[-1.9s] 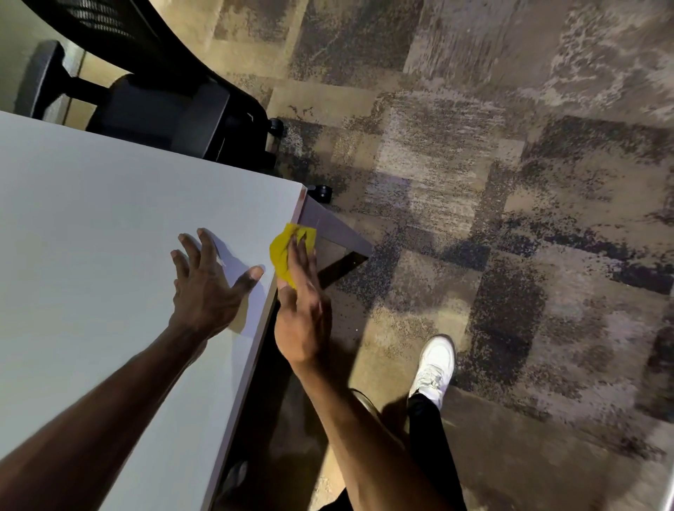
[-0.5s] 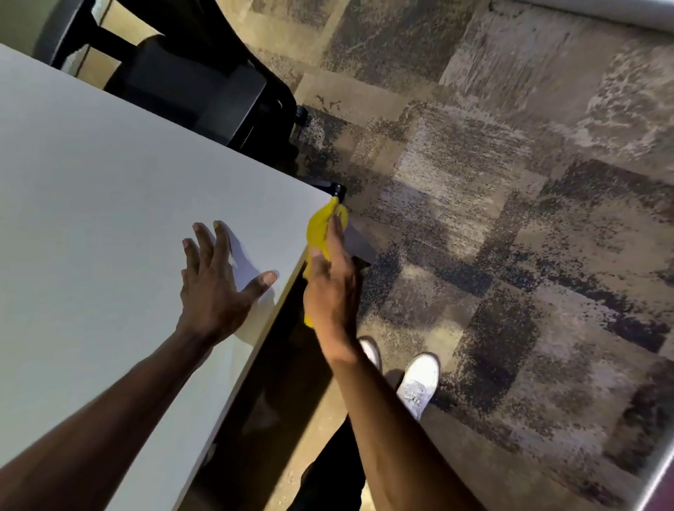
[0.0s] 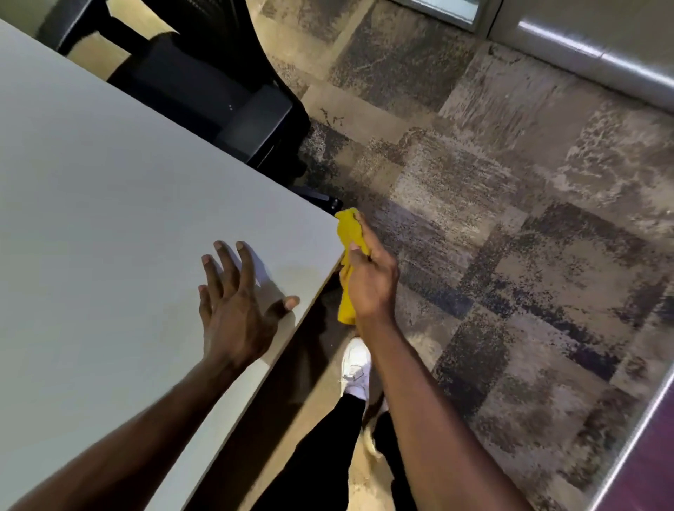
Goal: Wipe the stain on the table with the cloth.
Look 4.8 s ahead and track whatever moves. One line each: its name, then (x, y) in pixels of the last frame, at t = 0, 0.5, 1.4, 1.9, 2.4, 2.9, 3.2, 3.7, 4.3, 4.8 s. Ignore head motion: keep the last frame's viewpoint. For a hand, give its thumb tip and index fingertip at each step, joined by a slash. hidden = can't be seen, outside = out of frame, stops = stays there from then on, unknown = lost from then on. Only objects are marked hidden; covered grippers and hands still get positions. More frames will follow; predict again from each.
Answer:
yellow cloth: (351, 253) (366, 252) (363, 239) (353, 231) (312, 206) (301, 204) (283, 193) (341, 226) (319, 211) (347, 256)
left hand: (297, 294)/(238, 243) (297, 282)/(236, 238) (330, 233)/(235, 230) (329, 234)/(234, 229) (330, 231)/(237, 226) (338, 214)/(240, 229) (336, 212)/(236, 230) (332, 224)/(238, 229) (328, 226)/(235, 231) (328, 232)/(236, 237)
right hand: (352, 247)/(358, 215) (365, 245)/(347, 216) (373, 240)/(347, 221) (369, 228)/(343, 213) (318, 204)/(292, 183) (313, 201)/(285, 182) (293, 190)/(267, 172) (345, 219)/(321, 198) (325, 206)/(298, 185) (355, 254)/(363, 218)

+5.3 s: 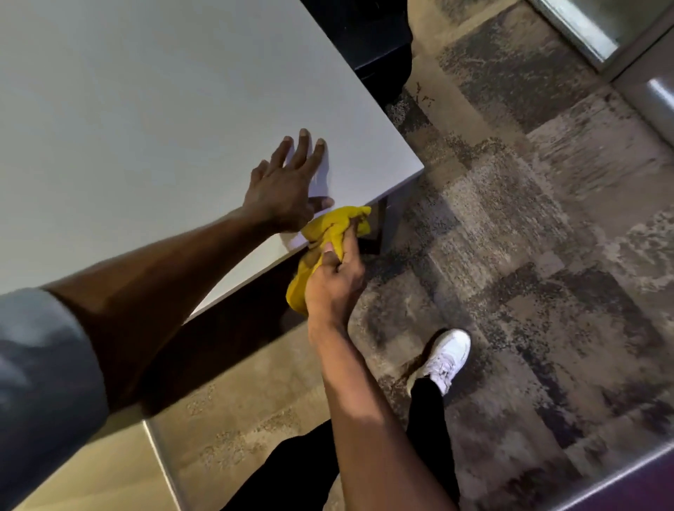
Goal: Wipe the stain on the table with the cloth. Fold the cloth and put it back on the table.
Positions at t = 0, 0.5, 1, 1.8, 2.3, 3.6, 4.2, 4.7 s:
yellow cloth: (327, 240) (367, 207) (348, 220) (287, 263) (258, 309) outside outside outside
left hand: (332, 200)/(319, 137) (329, 198)/(319, 139) (331, 199)/(320, 140) (332, 198)/(322, 142) (303, 224)/(297, 191) outside outside outside
right hand: (332, 250)/(352, 222) (373, 215)/(399, 192) (352, 227)/(378, 204) (289, 286)/(311, 250) (269, 312)/(271, 277) outside outside outside

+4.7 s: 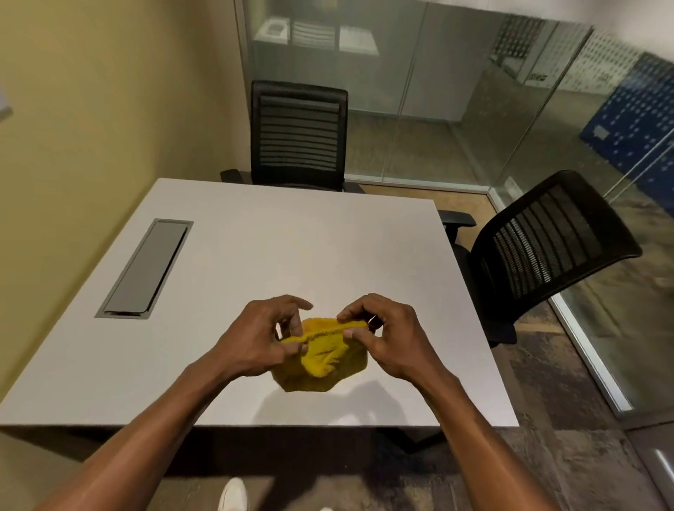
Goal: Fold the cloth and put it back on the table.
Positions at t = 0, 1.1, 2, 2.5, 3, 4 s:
yellow cloth: (321, 353) (273, 305) (243, 260) (218, 269) (179, 276) (201, 265)
left hand: (303, 349)/(293, 340) (245, 286)/(240, 284) (210, 250)/(205, 239) (178, 253)/(174, 254) (149, 256)/(141, 257) (191, 293)/(193, 255)
right hand: (348, 330)/(344, 321) (300, 289)/(310, 276) (282, 248)/(291, 239) (254, 248)/(255, 247) (215, 257)/(216, 256) (199, 271)/(222, 248)

